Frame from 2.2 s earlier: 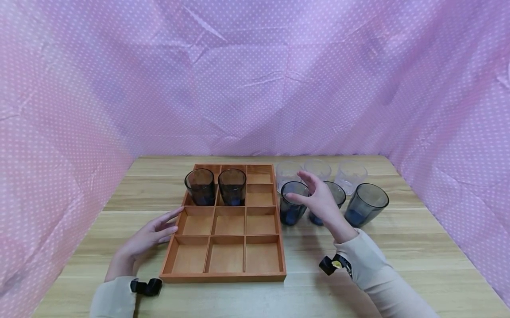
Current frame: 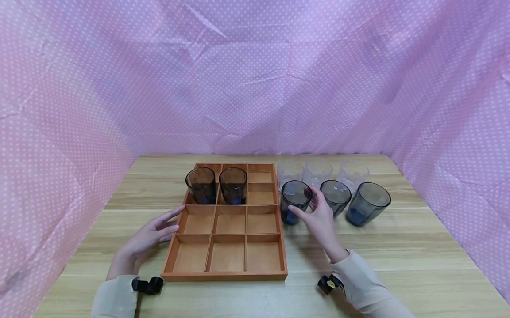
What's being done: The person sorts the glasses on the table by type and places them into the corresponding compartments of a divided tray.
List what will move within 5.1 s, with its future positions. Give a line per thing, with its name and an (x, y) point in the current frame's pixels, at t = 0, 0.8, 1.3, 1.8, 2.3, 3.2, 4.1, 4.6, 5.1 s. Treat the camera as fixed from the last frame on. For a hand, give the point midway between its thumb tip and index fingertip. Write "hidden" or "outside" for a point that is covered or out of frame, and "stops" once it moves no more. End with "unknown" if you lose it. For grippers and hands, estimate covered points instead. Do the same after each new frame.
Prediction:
dark smoky glass tumbler: (295, 201) (294, 201) (295, 193) (293, 183) (293, 177) (273, 177) (270, 182) (268, 184) (266, 186)
right hand: (299, 197) (297, 198) (297, 188) (296, 178) (296, 172) (275, 170) (273, 174) (270, 178) (267, 181)

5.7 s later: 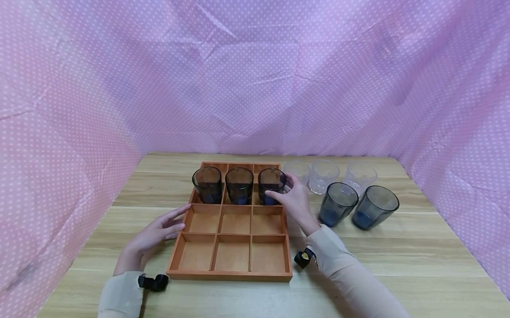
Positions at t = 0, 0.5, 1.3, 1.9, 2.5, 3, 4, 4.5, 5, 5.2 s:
right hand: (273, 183) (275, 183) (289, 188) (310, 194) (322, 199) (333, 203) (350, 194) (347, 196) stops

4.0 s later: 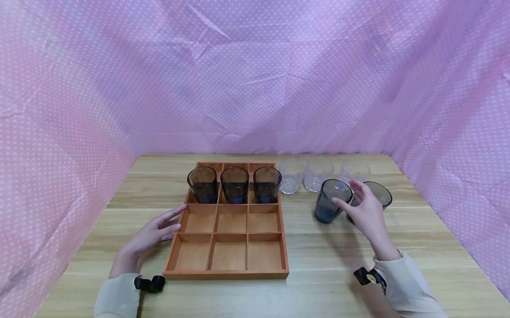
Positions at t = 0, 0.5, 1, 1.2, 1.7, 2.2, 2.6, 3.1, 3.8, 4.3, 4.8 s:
dark smoky glass tumbler: (332, 201) (332, 201) (332, 201) (332, 201) (331, 201) (322, 201) (308, 200) (294, 201) (260, 202) (236, 202) (219, 202)
right hand: (344, 190) (340, 192) (340, 195) (340, 196) (338, 196) (328, 193) (315, 193) (298, 193) (264, 193) (238, 194) (219, 192)

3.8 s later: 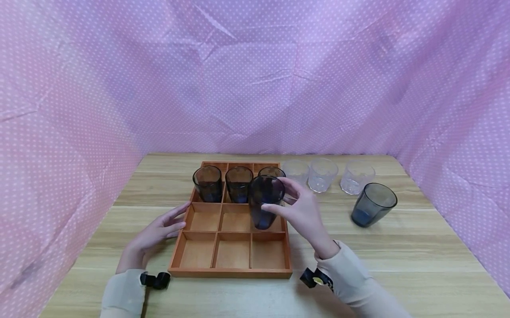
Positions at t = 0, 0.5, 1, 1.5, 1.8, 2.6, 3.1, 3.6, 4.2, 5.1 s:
dark smoky glass tumbler: (265, 201) (241, 201) (225, 201) (207, 203) (203, 203) (203, 209) stops
right hand: (268, 193) (243, 193) (225, 191) (205, 193) (201, 195) (201, 201) (201, 203) (200, 203) (211, 204) (243, 213)

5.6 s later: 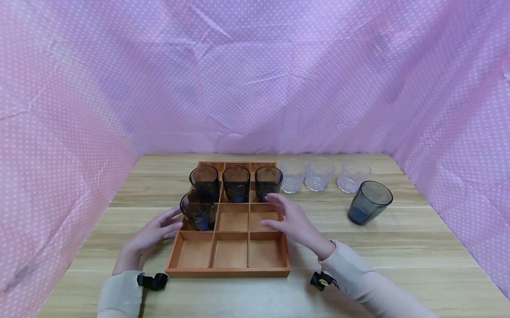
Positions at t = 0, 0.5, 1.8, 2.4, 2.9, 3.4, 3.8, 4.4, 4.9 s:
right hand: (262, 210) (280, 206) (336, 199) (362, 199) (381, 199) (389, 196) (385, 198) (381, 198) (378, 200)

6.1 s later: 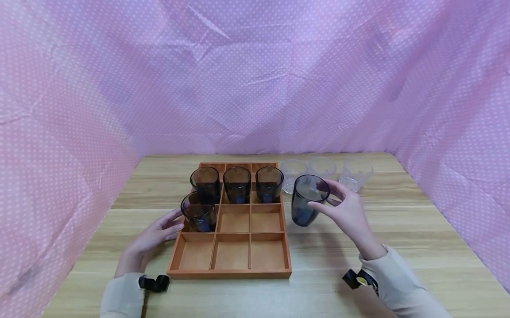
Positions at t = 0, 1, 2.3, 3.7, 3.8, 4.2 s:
dark smoky glass tumbler: (308, 200) (256, 201) (237, 207) (236, 211) stops
right hand: (314, 192) (258, 193) (238, 198) (236, 207) stops

